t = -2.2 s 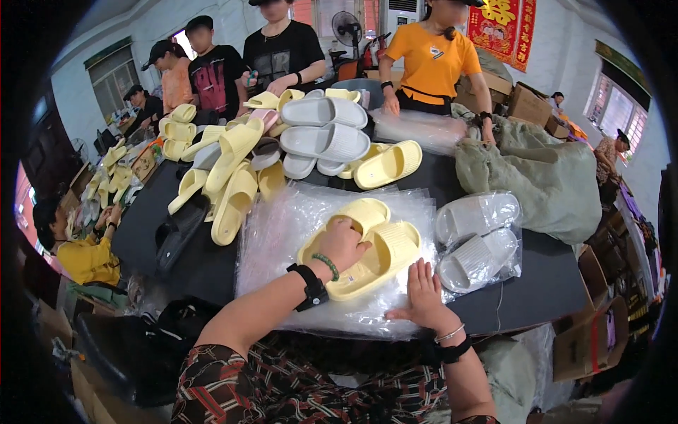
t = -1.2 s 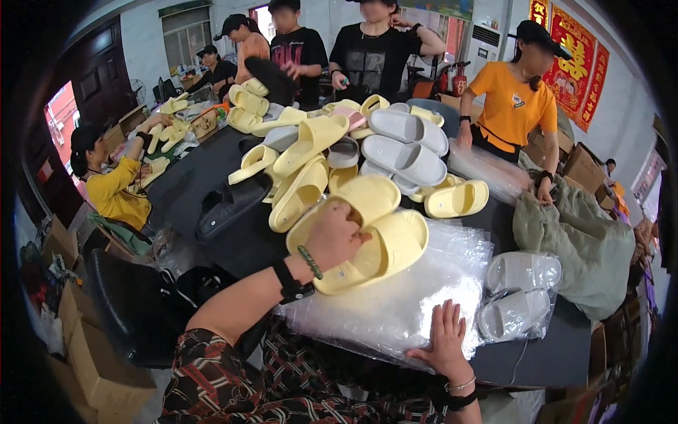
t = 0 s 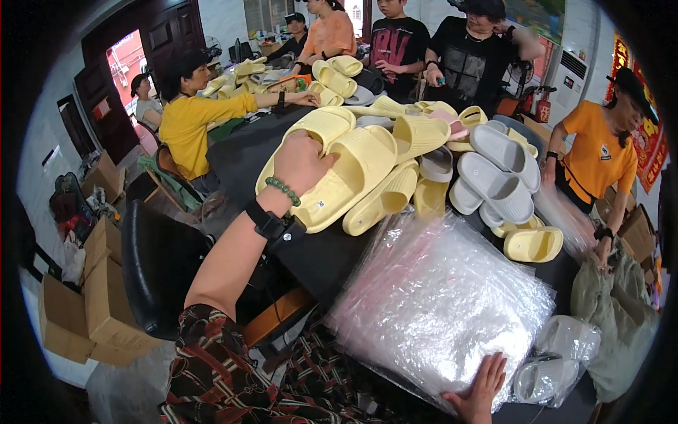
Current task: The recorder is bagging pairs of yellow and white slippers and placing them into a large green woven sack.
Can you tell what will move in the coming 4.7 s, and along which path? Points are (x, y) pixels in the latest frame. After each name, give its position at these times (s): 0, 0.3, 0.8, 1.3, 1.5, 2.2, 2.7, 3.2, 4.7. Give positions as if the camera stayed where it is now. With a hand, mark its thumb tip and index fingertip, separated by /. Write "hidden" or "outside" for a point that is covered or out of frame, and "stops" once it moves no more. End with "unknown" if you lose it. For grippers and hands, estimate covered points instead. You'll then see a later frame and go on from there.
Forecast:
pair of yellow slippers: (328, 164) (413, 114) (463, 143) (463, 143) (463, 143) (463, 143) (463, 143) (463, 143) hidden
pair of grey-white slippers: (556, 360) (556, 360) (556, 360) (556, 360) (550, 358) (605, 304) (434, 297) (437, 298) (473, 324)
clear plastic bag: (556, 363) (556, 363) (556, 363) (556, 363) (554, 364) (607, 314) (434, 291) (438, 290) (469, 315)
left hand: (336, 160)/(315, 161) (422, 110)/(404, 102) (478, 310)/(496, 273) (427, 367)/(445, 337) (426, 365)/(444, 335) (432, 341)/(440, 316) (391, 353)/(395, 339) (418, 386)/(439, 377) (452, 282)/(432, 268)
right hand: (443, 395)/(490, 357) (440, 401)/(492, 361) (434, 398)/(485, 361) (549, 373)/(578, 361) (541, 376)/(557, 372) (617, 331)/(624, 310) (501, 310)/(515, 308) (514, 290)/(526, 276) (483, 394)/(527, 330)

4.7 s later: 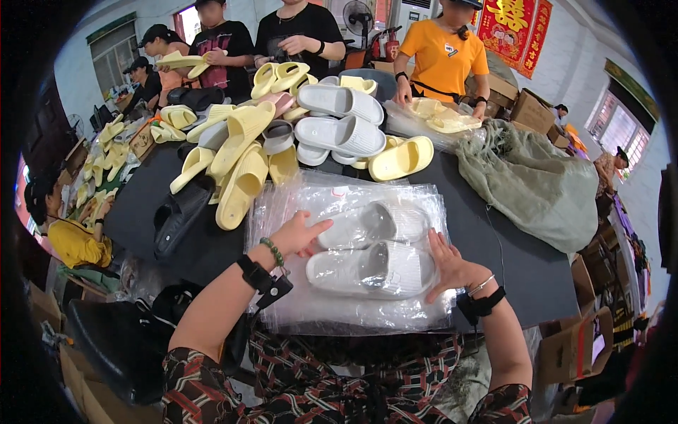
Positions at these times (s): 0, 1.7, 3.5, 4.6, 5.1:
pair of grey-white slippers: (371, 249) (377, 247) (296, 165) (294, 237) (326, 276)
clear plastic bag: (362, 244) (368, 245) (389, 247) (363, 247) (348, 250)
left hand: (329, 225)/(312, 223) (355, 256)/(373, 236) (259, 180)/(254, 171) (286, 234)/(279, 231) (332, 281)/(323, 271)

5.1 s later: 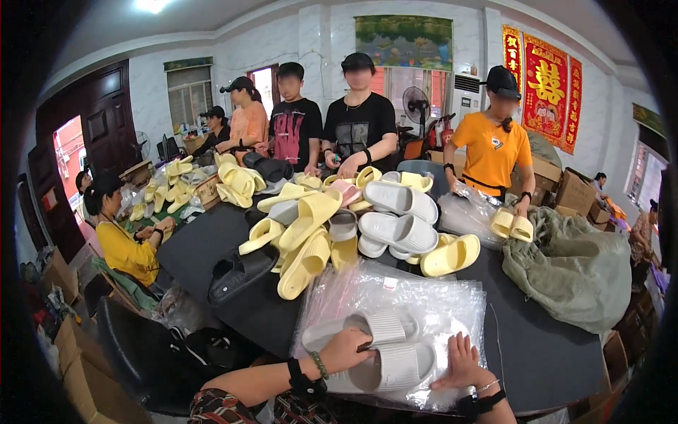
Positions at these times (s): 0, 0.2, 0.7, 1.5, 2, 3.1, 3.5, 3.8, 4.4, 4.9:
pair of grey-white slippers: (371, 350) (371, 347) (372, 348) (374, 348) (370, 348) (312, 267) (314, 226) (299, 170) (317, 192) (317, 192)
left hand: (375, 355)/(368, 345) (367, 349)/(368, 341) (353, 335)/(355, 328) (373, 353)/(371, 336) (374, 351)/(367, 344) (309, 276)/(304, 272) (314, 225)/(308, 223) (308, 167)/(300, 166) (385, 297)/(393, 262) (387, 366)/(400, 337)

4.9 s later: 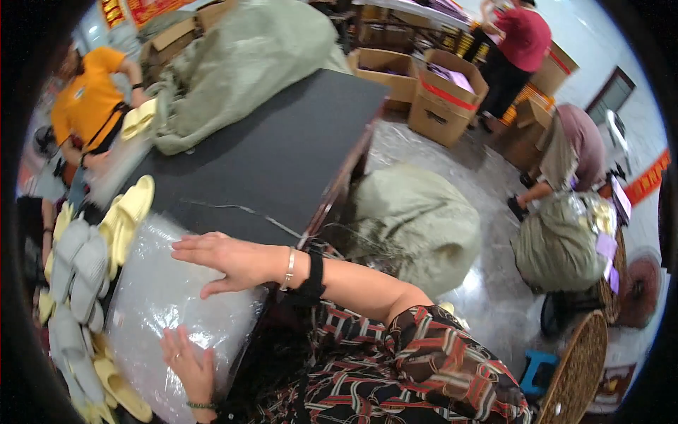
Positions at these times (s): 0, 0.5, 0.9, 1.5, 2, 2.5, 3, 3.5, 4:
left hand: (208, 352)/(179, 330) (206, 356)/(177, 332) (203, 355)/(175, 334) (197, 358)/(169, 338) unknown
right hand: (213, 297)/(180, 253) (389, 240)/(389, 237) (413, 257)/(417, 259) (428, 228)/(430, 228) (395, 270)/(398, 266) (423, 282)/(430, 289) (398, 269)/(408, 279) (396, 276)/(403, 271) (417, 278)/(420, 280)

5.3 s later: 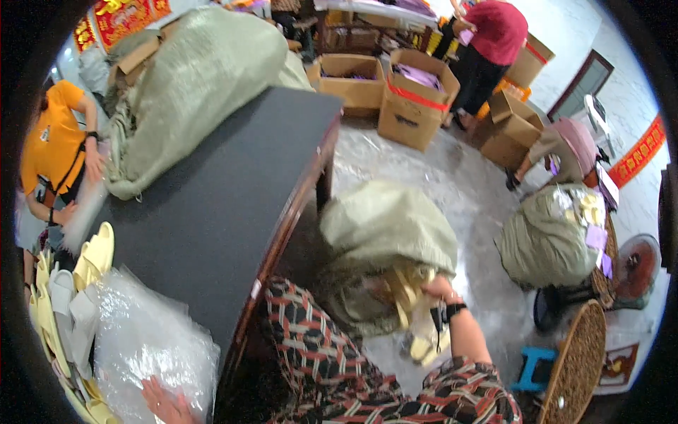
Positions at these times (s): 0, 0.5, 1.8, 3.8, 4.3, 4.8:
pair of yellow slippers: (408, 291) (402, 303) (162, 288) (83, 326) (147, 402) (148, 404)
clear plastic bag: (410, 297) (405, 310) (159, 293) (74, 351) (146, 406) (149, 409)
bagged yellow slippers bundle: (413, 282) (451, 246) (214, 181) (229, 190) (229, 190) (205, 198)
left hand: (183, 394)/(156, 377) (182, 388)/(154, 372) (195, 390)/(165, 374) (153, 412)/(137, 401) outside outside
right hand: (422, 286)/(430, 290) (479, 292)/(473, 291) (197, 258)/(154, 249) unknown

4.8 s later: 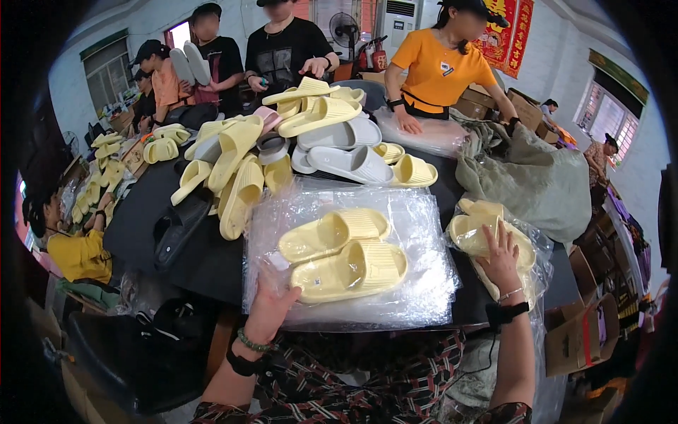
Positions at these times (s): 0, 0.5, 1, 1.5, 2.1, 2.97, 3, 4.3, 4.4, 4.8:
pair of yellow slippers: (342, 254) (341, 255) (361, 244) (379, 259) (386, 271) (380, 259) (379, 259) (380, 258) (380, 259) (298, 248)
clear plastic bag: (334, 254) (332, 255) (352, 244) (371, 258) (377, 273) (369, 261) (368, 261) (371, 257) (372, 257) (363, 263)
left hand: (293, 290)/(272, 257) (269, 263)/(255, 246) (285, 203)/(281, 183) (326, 206)/(326, 173) (447, 251)/(448, 230) (323, 239)/(323, 238) (328, 233)/(333, 233) (381, 270)/(402, 236) (381, 265)/(399, 247) (286, 245)/(299, 239)
right hand: (479, 261)/(484, 226) (417, 268)/(430, 240) (442, 258)/(444, 242) (434, 305)/(442, 285) (446, 310)/(448, 290) (428, 283)/(440, 255) (429, 282)/(440, 255) unknown

